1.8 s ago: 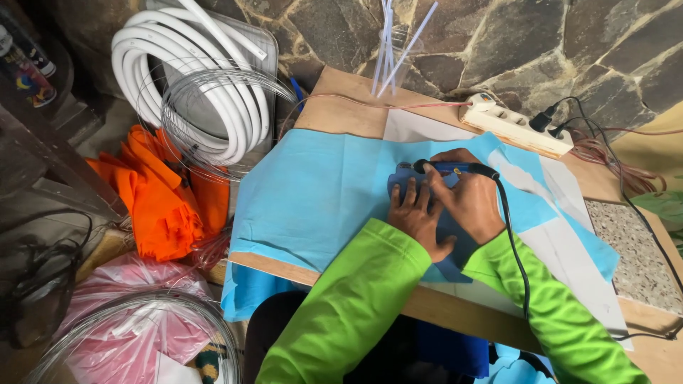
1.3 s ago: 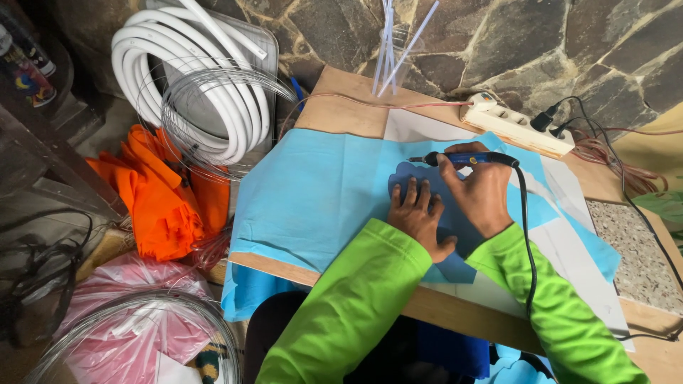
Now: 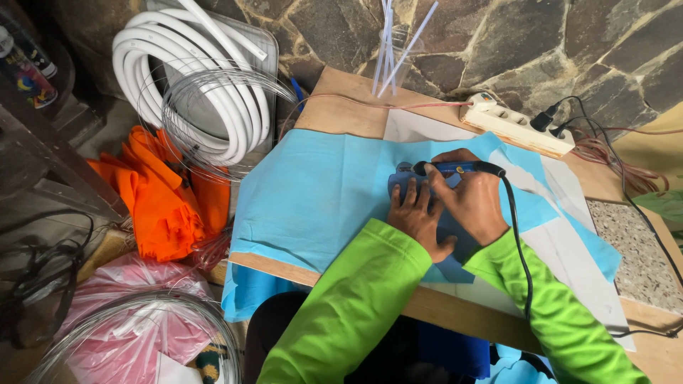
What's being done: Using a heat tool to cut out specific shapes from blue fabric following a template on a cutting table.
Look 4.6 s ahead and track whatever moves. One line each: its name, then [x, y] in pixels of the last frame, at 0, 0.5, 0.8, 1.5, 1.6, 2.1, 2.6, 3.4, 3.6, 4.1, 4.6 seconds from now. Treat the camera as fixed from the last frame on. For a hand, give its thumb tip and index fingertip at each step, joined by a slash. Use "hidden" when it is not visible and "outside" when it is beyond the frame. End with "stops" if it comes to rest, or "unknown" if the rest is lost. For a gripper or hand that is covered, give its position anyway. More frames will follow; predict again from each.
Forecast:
blue soldering iron: [451, 167] [475, 171] [507, 185] [463, 195] [463, 193] [462, 192] [463, 191] [462, 191] [463, 191] [633, 232] [540, 294]
left hand: [454, 243]/[439, 199] [455, 243]/[438, 200] [454, 243]/[438, 199] [400, 193]/[413, 165] [401, 187]/[419, 159] [416, 189]/[418, 147] [403, 192]/[404, 159] [411, 195]/[396, 154] [430, 236]/[428, 204] [429, 239]/[428, 207] [421, 227]/[430, 209]
right hand: [429, 165]/[438, 161] [451, 167]/[456, 159] [494, 179]/[487, 173] [443, 225]/[458, 203] [443, 227]/[457, 203] [440, 225]/[454, 202] [440, 223]/[454, 201] [441, 225]/[455, 202] [442, 223]/[456, 199] [651, 263]/[633, 207] [513, 285]/[516, 273]

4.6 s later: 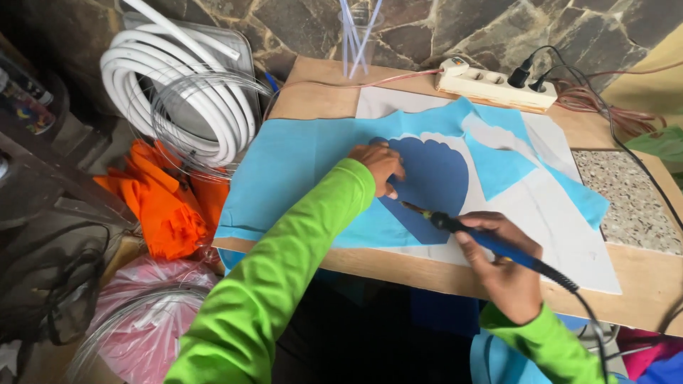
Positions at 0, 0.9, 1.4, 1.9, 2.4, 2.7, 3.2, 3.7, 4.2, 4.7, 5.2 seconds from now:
blue soldering iron: [486, 239] [440, 233] [454, 236] [470, 243] [477, 252] [487, 260] [502, 272] [512, 280] [518, 286] [516, 289] [466, 261]
left hand: [394, 196]/[402, 178] [399, 199]/[400, 178] [399, 197]/[408, 177] [408, 210]/[410, 181] [413, 211]/[410, 179] [413, 212]/[411, 180] [416, 221]/[418, 173] [418, 230]/[423, 179] [419, 230]/[424, 178] [417, 226]/[423, 178] [414, 219]/[423, 177]
right hand: [460, 234]/[464, 223] [418, 219]/[418, 219] [434, 223]/[431, 221] [452, 233]/[447, 237] [458, 237]/[456, 247] [469, 247]/[465, 255] [482, 256]/[480, 264] [490, 265]/[488, 273] [492, 269]/[492, 277] [493, 264]/[489, 278] [449, 244]/[448, 245]

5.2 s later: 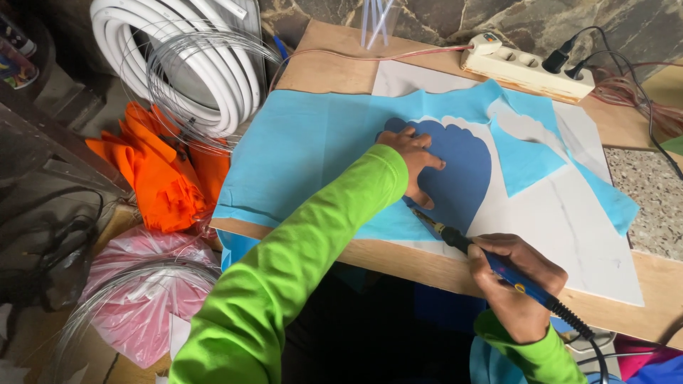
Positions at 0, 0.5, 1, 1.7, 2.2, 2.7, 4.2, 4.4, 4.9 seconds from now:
blue soldering iron: [495, 266] [495, 265] [518, 280] [532, 291] [541, 300] [576, 312] [454, 157] stops
left hand: [432, 211]/[444, 165] [431, 212]/[443, 166] [432, 213]/[442, 167] [432, 217]/[443, 168] [433, 217]/[443, 168] [433, 218]/[444, 167] [403, 225]/[380, 151] [406, 227]/[380, 150] [385, 196]/[400, 148]
right hand: [477, 246]/[476, 246] [477, 248]/[474, 253] [495, 254]/[496, 266] [505, 270]/[505, 281] [514, 278]/[514, 291] [544, 287]/[542, 294] [426, 179]/[441, 175] stops

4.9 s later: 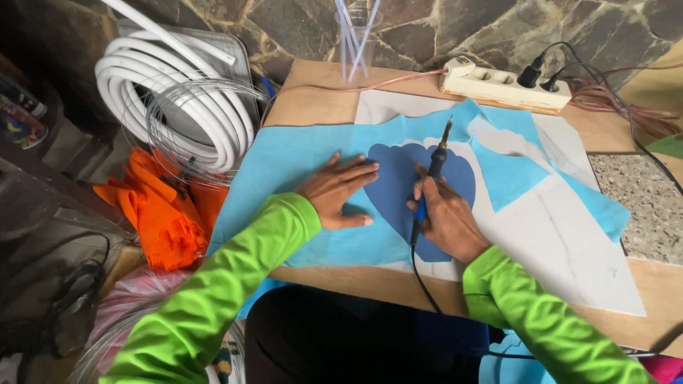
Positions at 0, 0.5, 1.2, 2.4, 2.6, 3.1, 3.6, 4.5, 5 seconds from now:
blue soldering iron: [431, 180] [519, 192] [424, 237] [408, 239] [413, 241] [428, 247] [446, 255] [410, 233] [406, 233]
right hand: [408, 203]/[420, 197] [538, 208]/[528, 176] [402, 226]/[411, 221] [388, 227]/[393, 227] [395, 228]/[397, 231] [407, 236]/[412, 238] [424, 242]/[426, 247] [392, 220]/[397, 224] [390, 220]/[392, 225]

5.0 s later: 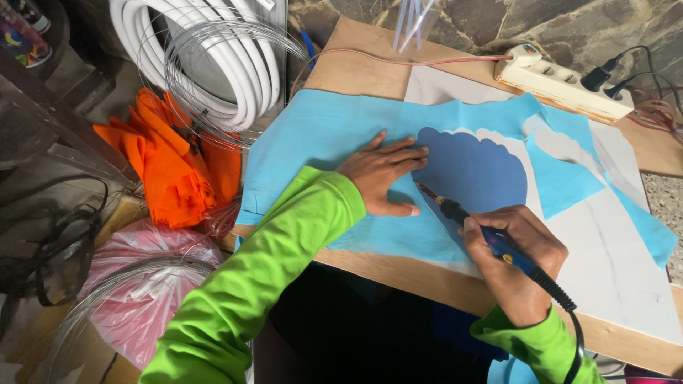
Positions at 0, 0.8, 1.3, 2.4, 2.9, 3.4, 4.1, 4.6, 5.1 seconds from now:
blue soldering iron: [490, 236] [531, 263] [554, 201] [456, 164] [458, 160] [456, 157] [542, 215] [474, 213] [466, 210]
left hand: [416, 213]/[425, 161] [416, 212]/[427, 163] [418, 211]/[427, 162] [406, 210]/[403, 141] [414, 187]/[421, 135] [416, 190]/[436, 144] [410, 186]/[424, 160] [406, 186]/[417, 145] [406, 186]/[417, 143]
right hand: [471, 219]/[472, 224] [503, 245]/[505, 253] [539, 201]/[551, 169] [438, 182]/[442, 168] [439, 181]/[442, 165] [438, 179]/[441, 164] [534, 213]/[530, 203] [457, 198]/[458, 197] [446, 196]/[449, 197]

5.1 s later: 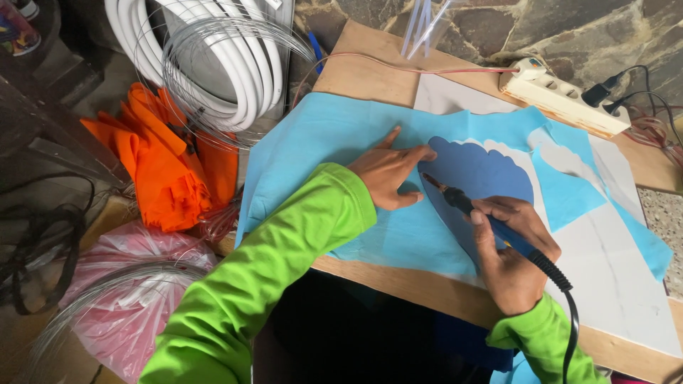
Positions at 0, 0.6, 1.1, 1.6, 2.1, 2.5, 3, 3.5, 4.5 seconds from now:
blue soldering iron: [495, 226] [491, 231] [509, 240] [526, 253] [508, 233] [497, 227] [499, 231] [561, 273] [480, 175]
left hand: [420, 196]/[432, 153] [419, 198]/[432, 154] [419, 196]/[434, 170] [419, 197]/[435, 171] [418, 198]/[435, 154] [419, 197]/[435, 151] [418, 197]/[434, 151] [419, 197]/[436, 150] [421, 197]/[423, 132]
right hand: [475, 211]/[475, 211] [476, 216]/[474, 218] [494, 220]/[488, 227] [510, 232]/[503, 240] [493, 216]/[489, 219] [480, 210]/[477, 215] [481, 213]/[481, 218] [538, 247]/[526, 259] [456, 197]/[466, 182]

